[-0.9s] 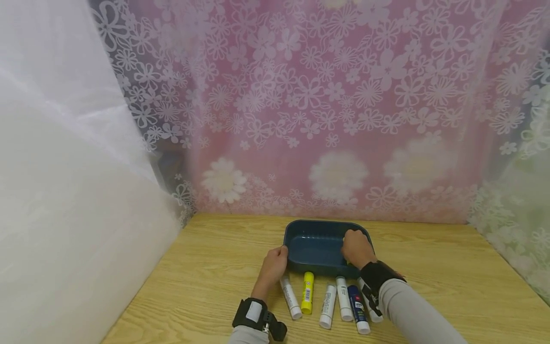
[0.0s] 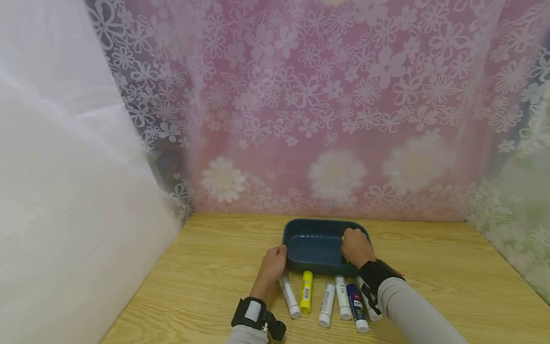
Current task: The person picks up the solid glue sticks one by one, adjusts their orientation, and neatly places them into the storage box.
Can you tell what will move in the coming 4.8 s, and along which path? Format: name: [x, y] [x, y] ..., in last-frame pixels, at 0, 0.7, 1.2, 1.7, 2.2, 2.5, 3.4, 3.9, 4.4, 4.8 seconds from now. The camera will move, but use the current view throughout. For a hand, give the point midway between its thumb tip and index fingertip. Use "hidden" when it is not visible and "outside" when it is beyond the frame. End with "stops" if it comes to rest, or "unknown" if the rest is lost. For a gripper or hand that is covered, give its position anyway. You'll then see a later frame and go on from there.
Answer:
right hand: [349, 247] [351, 246] [351, 246] [349, 240] [353, 237] [352, 237] [360, 272] [365, 286] [369, 288] [371, 289]

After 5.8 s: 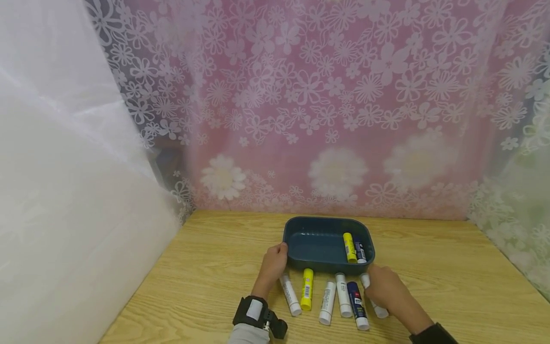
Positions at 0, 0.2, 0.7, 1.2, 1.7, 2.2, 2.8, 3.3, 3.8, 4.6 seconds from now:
white glue stick: [375, 296] [374, 296] [375, 295] [375, 294] [376, 292] [376, 290] [375, 286] [375, 282] [370, 271] [357, 245]
right hand: [372, 285] [372, 287] [372, 288] [372, 286] [371, 284] [371, 283] [372, 280] [372, 276] [368, 265] [356, 242]

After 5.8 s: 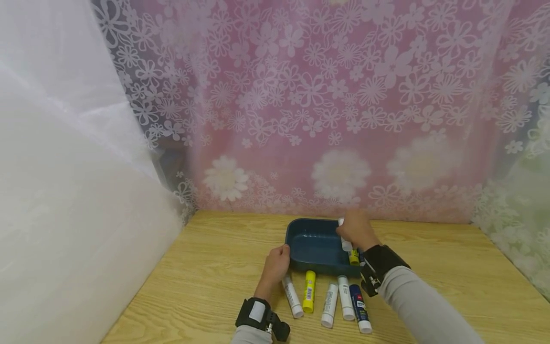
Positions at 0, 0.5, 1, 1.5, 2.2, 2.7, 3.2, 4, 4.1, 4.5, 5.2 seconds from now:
white glue stick: [345, 235] [344, 243] [343, 246] [342, 247] [342, 248] [341, 248] [341, 248] hidden hidden hidden hidden
right hand: [347, 233] [346, 239] [344, 242] stops

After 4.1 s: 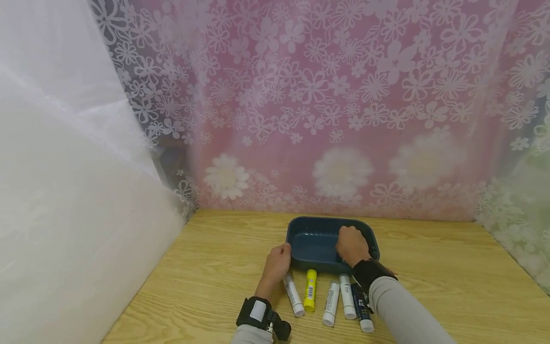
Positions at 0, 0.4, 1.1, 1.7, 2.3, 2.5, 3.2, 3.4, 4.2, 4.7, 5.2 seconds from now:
right hand: [345, 243] [345, 244] [344, 244] [345, 240] [347, 238] [347, 238] [351, 231] [351, 230] [351, 244] [360, 269] [365, 287]

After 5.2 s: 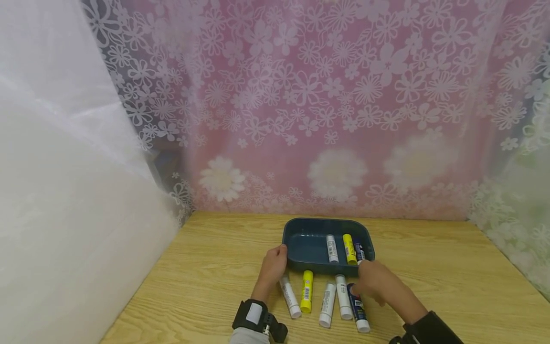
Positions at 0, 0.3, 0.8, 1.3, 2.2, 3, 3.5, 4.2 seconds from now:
navy glue stick with white base: [358, 307] [358, 307] [358, 310] [363, 303] [364, 301] [365, 301] [366, 299] [367, 295]

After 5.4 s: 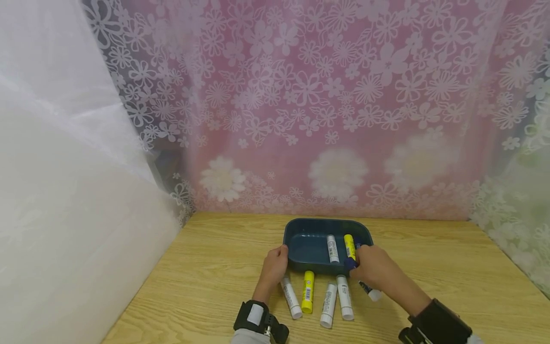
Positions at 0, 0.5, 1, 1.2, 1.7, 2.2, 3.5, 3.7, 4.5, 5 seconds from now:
navy glue stick with white base: [363, 279] [359, 268] [354, 259] [352, 255] [349, 249] [346, 248] [342, 253] stops
right hand: [360, 273] [357, 263] [352, 252] [351, 248] [350, 240] [346, 240] stops

